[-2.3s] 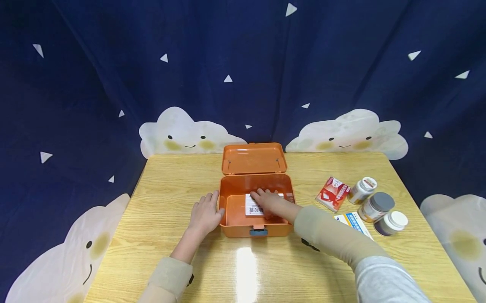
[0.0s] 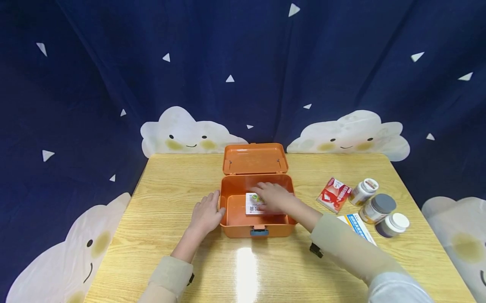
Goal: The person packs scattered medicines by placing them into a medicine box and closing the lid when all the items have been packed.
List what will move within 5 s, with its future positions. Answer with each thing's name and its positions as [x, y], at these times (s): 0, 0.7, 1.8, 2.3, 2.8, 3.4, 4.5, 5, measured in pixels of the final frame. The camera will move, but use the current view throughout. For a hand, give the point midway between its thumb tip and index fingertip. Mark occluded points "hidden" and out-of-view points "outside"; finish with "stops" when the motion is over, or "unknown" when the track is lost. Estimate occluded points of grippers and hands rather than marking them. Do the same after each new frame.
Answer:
blue and white medicine carton: [357, 229] [357, 229] [357, 229] [357, 229] [352, 235] [352, 234] [349, 227] [341, 210]
right hand: [255, 199] [283, 179] [338, 197] [347, 213] [351, 220] [352, 226] [349, 220] [343, 202]

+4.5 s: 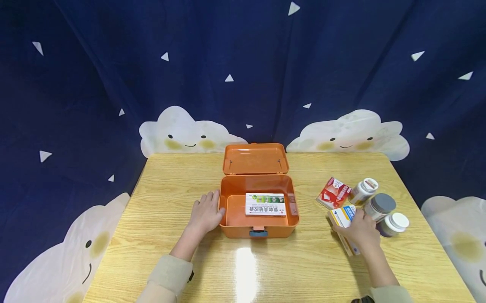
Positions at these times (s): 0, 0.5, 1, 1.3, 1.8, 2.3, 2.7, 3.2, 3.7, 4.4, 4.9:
blue and white medicine carton: [349, 229] [342, 212] [333, 195] [325, 188] [309, 180] [287, 177] [276, 180] [267, 187] [264, 193] [265, 200] [265, 202]
right hand: [349, 220] [343, 202] [331, 185] [324, 178] [307, 171] [285, 171] [271, 176] [261, 184] [257, 192] [256, 202] [258, 205]

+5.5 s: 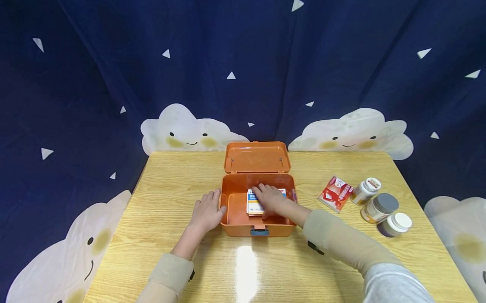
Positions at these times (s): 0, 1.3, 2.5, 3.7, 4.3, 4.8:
right hand: [259, 204] [259, 203] [273, 168] [326, 167] [335, 176] [338, 183]

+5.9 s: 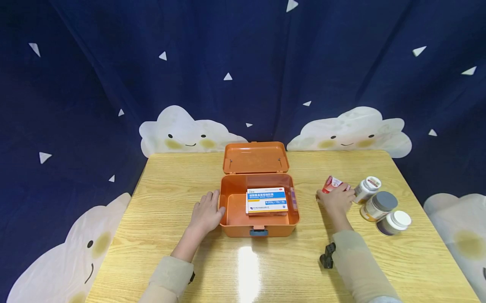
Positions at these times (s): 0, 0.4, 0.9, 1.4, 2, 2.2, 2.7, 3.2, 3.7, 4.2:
red medicine carton: [333, 190] [330, 193] [327, 195] [323, 194] [318, 181] [316, 176] [309, 168] [298, 166] [278, 171] [266, 178]
right hand: [335, 188] [332, 190] [329, 191] [325, 188] [322, 175] [320, 170] [313, 162] [300, 163] [280, 169] [268, 178]

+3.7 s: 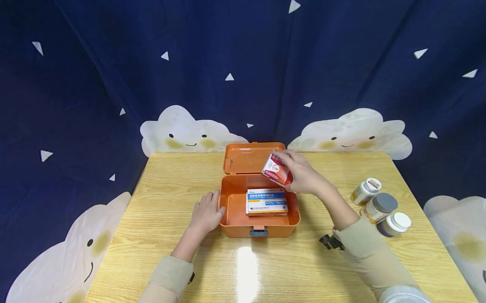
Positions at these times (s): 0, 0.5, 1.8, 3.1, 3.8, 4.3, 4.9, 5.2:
red medicine carton: [279, 172] [266, 178] [266, 197] stops
right hand: [280, 170] [268, 179] [264, 196] [263, 201] [261, 200] [266, 187] [297, 170] [316, 168]

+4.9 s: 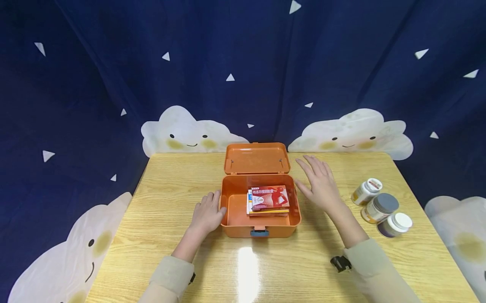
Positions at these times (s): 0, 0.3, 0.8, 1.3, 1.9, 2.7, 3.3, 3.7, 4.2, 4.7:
jar with gray lid: [380, 208] [380, 208] [380, 208] [380, 208] [380, 208] [377, 209] [377, 209] [374, 208] [367, 204] [355, 195]
right hand: [298, 170] [317, 169] [346, 170] [368, 178] [380, 189] [381, 196] [380, 198] [377, 198] [371, 193] [359, 184]

